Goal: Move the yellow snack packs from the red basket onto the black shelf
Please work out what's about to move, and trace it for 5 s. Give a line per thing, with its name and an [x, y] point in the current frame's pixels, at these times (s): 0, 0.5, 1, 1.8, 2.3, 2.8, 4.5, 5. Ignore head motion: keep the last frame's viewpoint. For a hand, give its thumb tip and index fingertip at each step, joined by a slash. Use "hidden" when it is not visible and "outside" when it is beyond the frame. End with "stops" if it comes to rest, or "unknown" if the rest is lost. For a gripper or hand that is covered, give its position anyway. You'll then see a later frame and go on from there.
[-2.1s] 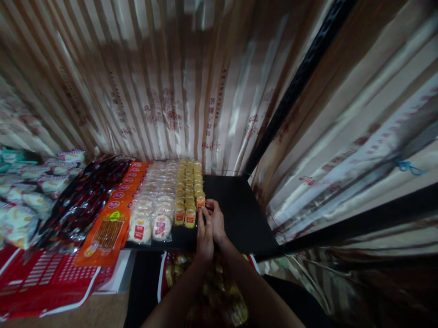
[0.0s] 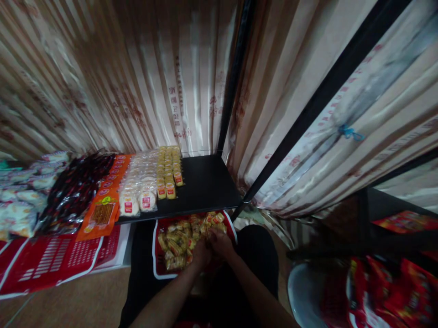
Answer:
yellow snack pack with red label: hidden [198, 233] [192, 227] [184, 185] [180, 184] stops
right hand: [212, 236]/[208, 230] [208, 234]/[201, 228] [194, 232]/[190, 226] [186, 192]/[187, 189] [183, 187]/[184, 182] [182, 183]/[183, 182] [194, 230]/[189, 230] unknown

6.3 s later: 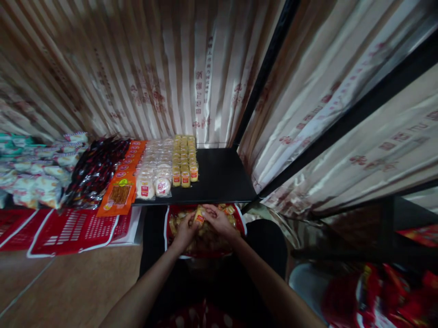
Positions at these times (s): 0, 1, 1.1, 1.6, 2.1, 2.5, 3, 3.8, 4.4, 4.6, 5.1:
yellow snack pack with red label: [200, 216] [196, 204] [196, 198] [197, 178] stops
left hand: [198, 222]/[198, 214] [194, 207]/[199, 194] [195, 201]/[197, 188] [194, 197]/[197, 187] [193, 196]/[197, 184] [192, 197]/[196, 185] [193, 199]/[199, 189] [189, 232]/[192, 224] [189, 231]/[194, 224] [193, 227]/[194, 220] [200, 221]/[199, 213]
right hand: [202, 214]/[202, 208] [203, 209]/[199, 200] [202, 203]/[199, 197] [200, 182]/[201, 179] [199, 179]/[199, 175] [198, 180]/[199, 176] [199, 181]/[198, 175] [198, 231]/[195, 223] [199, 226]/[193, 224] [200, 225]/[195, 222] [207, 232]/[200, 226]

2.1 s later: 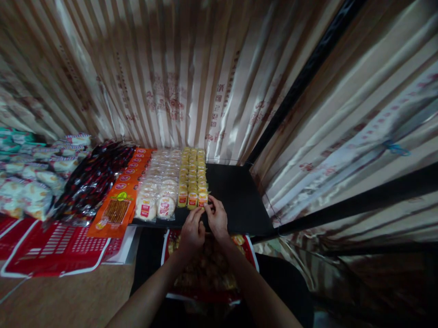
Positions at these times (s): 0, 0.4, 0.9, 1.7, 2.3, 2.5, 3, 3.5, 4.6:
yellow snack pack with red label: hidden hidden hidden hidden hidden hidden [205, 249] [219, 265] [224, 169]
left hand: [199, 224]/[205, 210] [197, 224]/[203, 209] [199, 227]/[206, 215] [190, 264]/[193, 252] [190, 263]/[195, 252] [195, 258]/[196, 248] [205, 257]/[204, 245] unknown
right hand: [207, 203]/[207, 197] [206, 204]/[206, 197] [207, 205]/[206, 197] [200, 262]/[196, 250] [201, 257]/[194, 252] [203, 257]/[197, 251] [213, 274]/[205, 264] [227, 268]/[221, 249] [227, 178]/[224, 176]

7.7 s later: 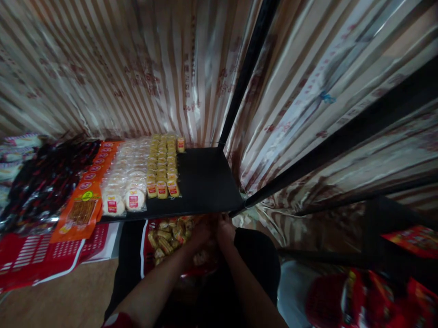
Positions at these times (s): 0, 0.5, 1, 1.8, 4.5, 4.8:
yellow snack pack with red label: hidden hidden [207, 225] [205, 195] [180, 148] [180, 148]
left hand: [212, 226]/[217, 217] [209, 225]/[214, 217] [207, 229]/[212, 224] [202, 200]/[202, 192] [206, 177]/[205, 174] [210, 211]/[211, 202]
right hand: [221, 224]/[217, 215] [217, 222]/[213, 215] [214, 229]/[206, 221] [208, 201]/[208, 196] [201, 178]/[198, 173] [210, 205]/[203, 198]

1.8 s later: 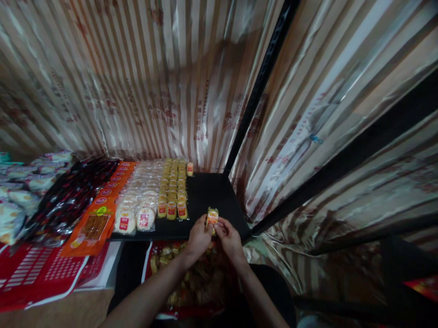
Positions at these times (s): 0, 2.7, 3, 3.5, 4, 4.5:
yellow snack pack with red label: [212, 220] [189, 172] stops
left hand: [210, 224]/[208, 215] [213, 201]/[212, 199] [217, 236]/[218, 227] [210, 265]/[213, 262] unknown
right hand: [215, 225]/[214, 220] [208, 202]/[205, 197] [217, 230]/[210, 222] [214, 249]/[210, 246] [215, 246]/[208, 242] [213, 247]/[207, 242]

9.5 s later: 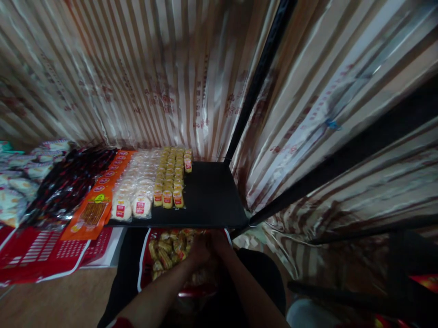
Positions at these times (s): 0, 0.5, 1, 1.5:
yellow snack pack with red label: hidden hidden [202, 235] [193, 239]
left hand: [212, 244]/[216, 241] [207, 235]/[207, 227] [200, 247]/[198, 233] [189, 250]/[190, 236]

